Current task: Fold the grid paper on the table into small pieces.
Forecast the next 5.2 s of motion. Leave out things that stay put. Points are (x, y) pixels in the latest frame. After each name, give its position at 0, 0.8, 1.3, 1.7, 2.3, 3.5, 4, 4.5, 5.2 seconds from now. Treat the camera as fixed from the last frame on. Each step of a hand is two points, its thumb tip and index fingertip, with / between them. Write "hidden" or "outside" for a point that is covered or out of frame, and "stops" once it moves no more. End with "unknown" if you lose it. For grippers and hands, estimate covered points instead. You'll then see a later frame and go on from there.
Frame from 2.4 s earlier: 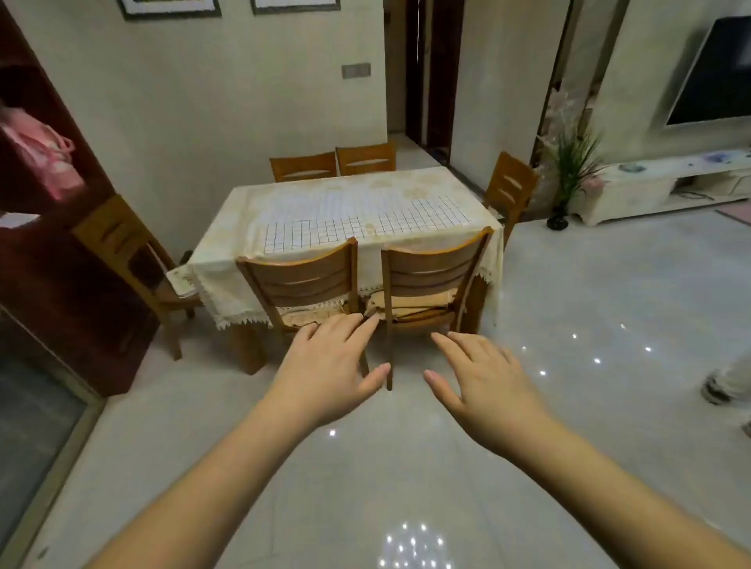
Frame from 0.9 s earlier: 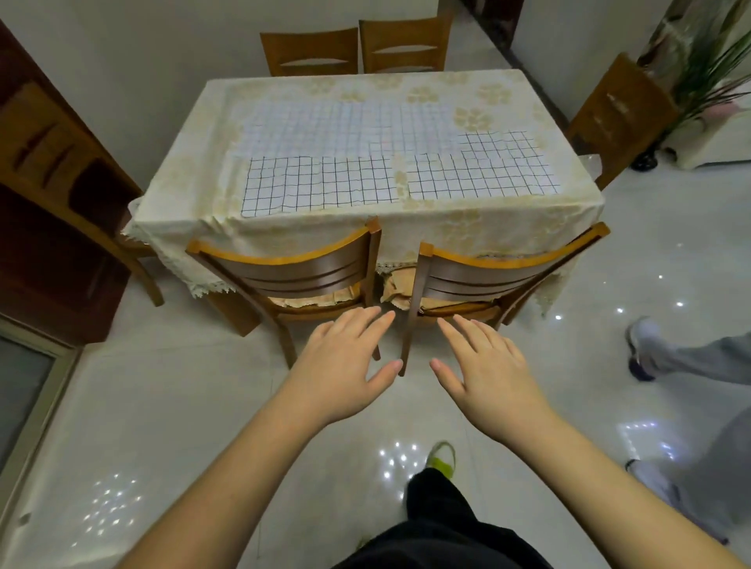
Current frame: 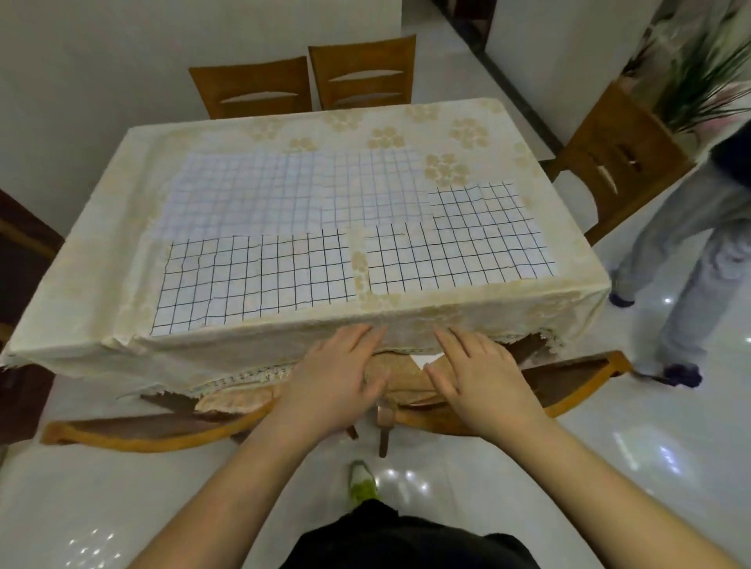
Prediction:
white cloth sheet with black grid: (455, 242) (455, 242) (456, 237) (474, 249) (462, 263) (462, 275) (466, 271) (453, 270) (427, 249)
left hand: (391, 365)/(385, 314) (442, 263)/(439, 240) (439, 260)/(433, 243) (454, 273)/(450, 259) (443, 266)/(431, 249) (408, 242)/(400, 249) (418, 228)/(412, 225) (386, 224)/(387, 212) (340, 187)/(340, 188)
right hand: (430, 364)/(436, 327) (464, 267)/(473, 259) (453, 274)/(468, 257) (484, 286)/(489, 275) (489, 280)/(506, 270) (534, 289)/(543, 297) (537, 281)/(540, 286) (542, 267)/(541, 269) (525, 209)/(531, 220)

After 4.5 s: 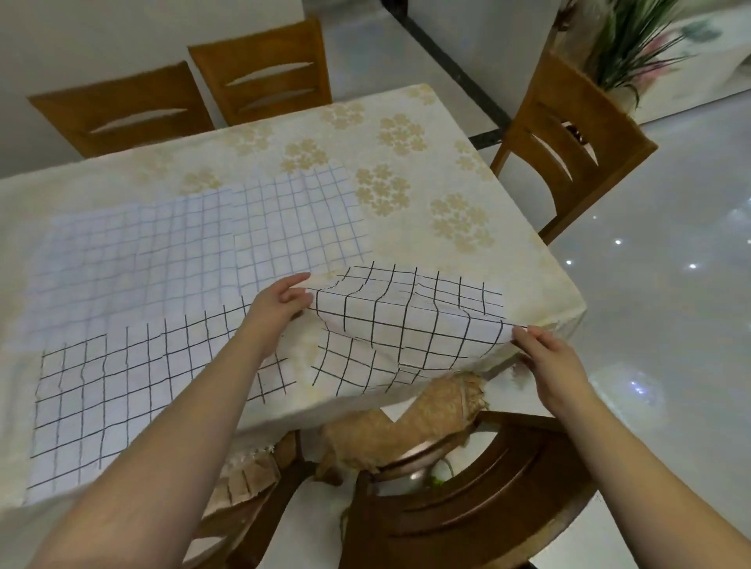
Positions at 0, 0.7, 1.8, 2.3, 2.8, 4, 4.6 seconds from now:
white cloth sheet with black grid: (408, 325) (358, 336) (364, 317) (411, 338) (408, 335) (401, 326) (381, 338)
left hand: (312, 299)/(311, 279) (227, 287)/(228, 288) (289, 193)/(293, 183) (337, 330)/(344, 328) (357, 363)/(344, 360) (349, 333)/(324, 317) (325, 334)/(315, 313)
right hand: (512, 329)/(512, 333) (484, 295)/(493, 305) (477, 322)/(474, 321) (502, 344)/(506, 339) (442, 298)/(445, 286) (447, 289)/(447, 279) (435, 308)/(437, 291)

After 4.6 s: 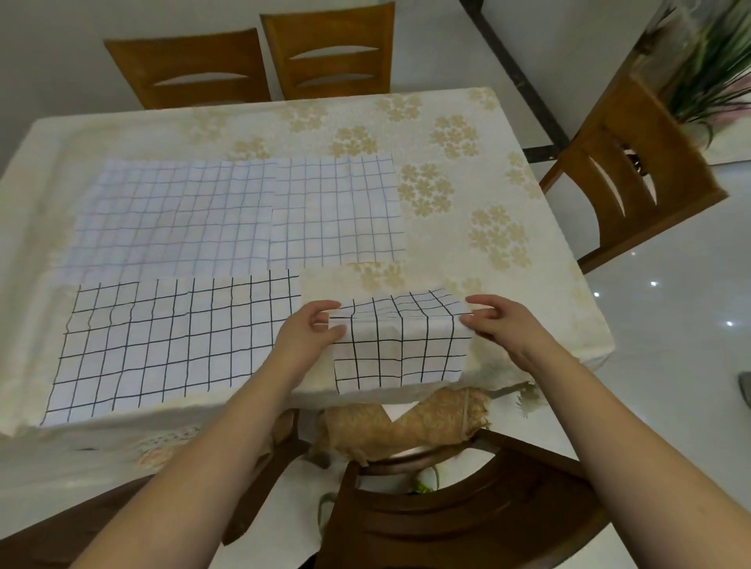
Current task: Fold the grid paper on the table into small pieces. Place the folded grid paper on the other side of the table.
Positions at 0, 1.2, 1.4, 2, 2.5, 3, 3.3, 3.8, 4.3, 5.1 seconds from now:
white cloth sheet with black grid: (400, 339) (383, 286) (383, 330) (386, 341) (400, 347) (391, 357) (384, 370) (364, 401) (376, 433) outside
left hand: (347, 324)/(341, 302) (319, 295)/(326, 280) (330, 343)/(336, 334) (344, 350)/(343, 327) (400, 387)/(399, 367) (371, 389)/(377, 404) (360, 393)/(358, 376) (319, 399)/(313, 385) (320, 399)/(324, 392) (584, 516)/(579, 490)
right hand: (460, 320)/(465, 303) (445, 315)/(442, 308) (435, 360)/(430, 359) (436, 370)/(433, 361) (427, 372)/(420, 372) (398, 389)/(404, 392) (391, 393)/(395, 381) (405, 389)/(402, 387) (427, 445)/(424, 438) outside

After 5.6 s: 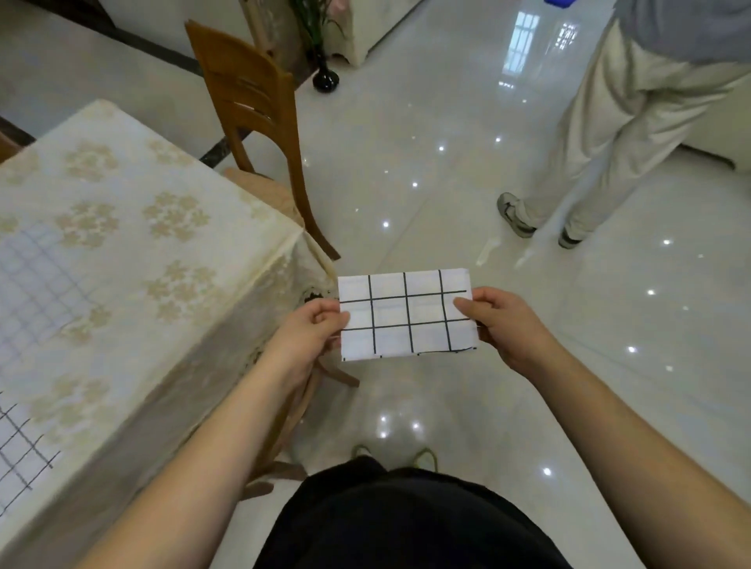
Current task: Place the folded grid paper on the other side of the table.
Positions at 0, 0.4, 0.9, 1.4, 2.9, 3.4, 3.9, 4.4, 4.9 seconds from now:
white cloth sheet with black grid: (407, 313) (415, 266) (411, 198) (415, 116) outside outside outside outside outside
left hand: (346, 318)/(348, 312) (362, 257)/(365, 262) (361, 196)/(366, 200) (370, 120)/(375, 122) outside outside outside outside outside
right hand: (457, 302)/(455, 305) (459, 256)/(460, 259) (447, 184)/(446, 185) (445, 101)/(446, 103) outside outside outside outside outside

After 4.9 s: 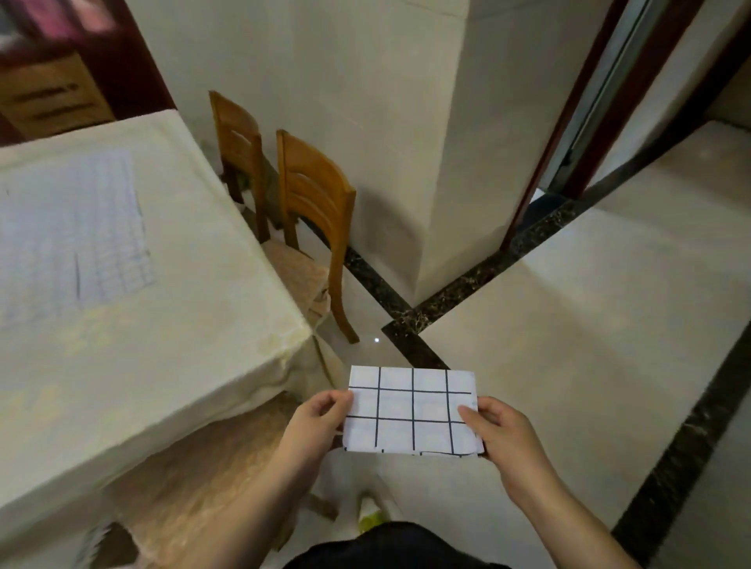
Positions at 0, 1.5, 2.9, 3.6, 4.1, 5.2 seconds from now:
white cloth sheet with black grid: (413, 411) (292, 297) (263, 304) (264, 312) (266, 318) (266, 318)
left hand: (351, 393)/(360, 404) (287, 335)/(286, 335) (280, 316)/(254, 329) (293, 319)/(259, 346) (260, 320)/(231, 342) (458, 478)/(447, 525)
right hand: (459, 411)/(454, 405) (302, 270)/(295, 270) (254, 288)/(237, 297) (273, 292)/(247, 301) (252, 296)/(233, 309) (414, 466)/(377, 497)

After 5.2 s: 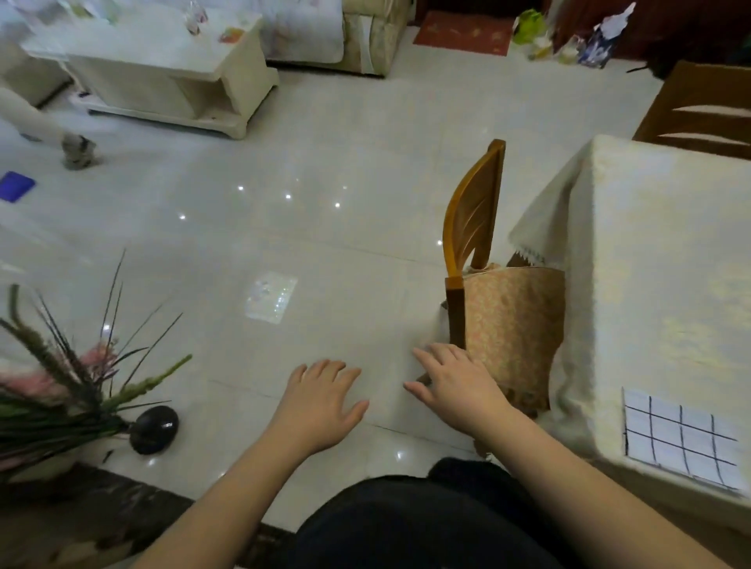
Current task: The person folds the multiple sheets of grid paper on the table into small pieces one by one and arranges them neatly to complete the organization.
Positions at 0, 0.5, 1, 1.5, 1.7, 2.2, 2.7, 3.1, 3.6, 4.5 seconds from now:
left hand: (365, 400)/(353, 374) (367, 305)/(359, 286) (364, 235)/(360, 221) (332, 146)/(337, 148) (350, 128)/(354, 127) (418, 78)/(423, 80) (465, 11)/(464, 23) outside (599, 3)/(600, 11) outside
right hand: (405, 377)/(414, 342) (386, 297)/(395, 275) (384, 225)/(394, 205) (349, 149)/(365, 142) (361, 142)/(376, 141) (427, 72)/(439, 85) (472, 32)/(487, 36) outside/(544, 5) (612, 9)/(616, 32) outside

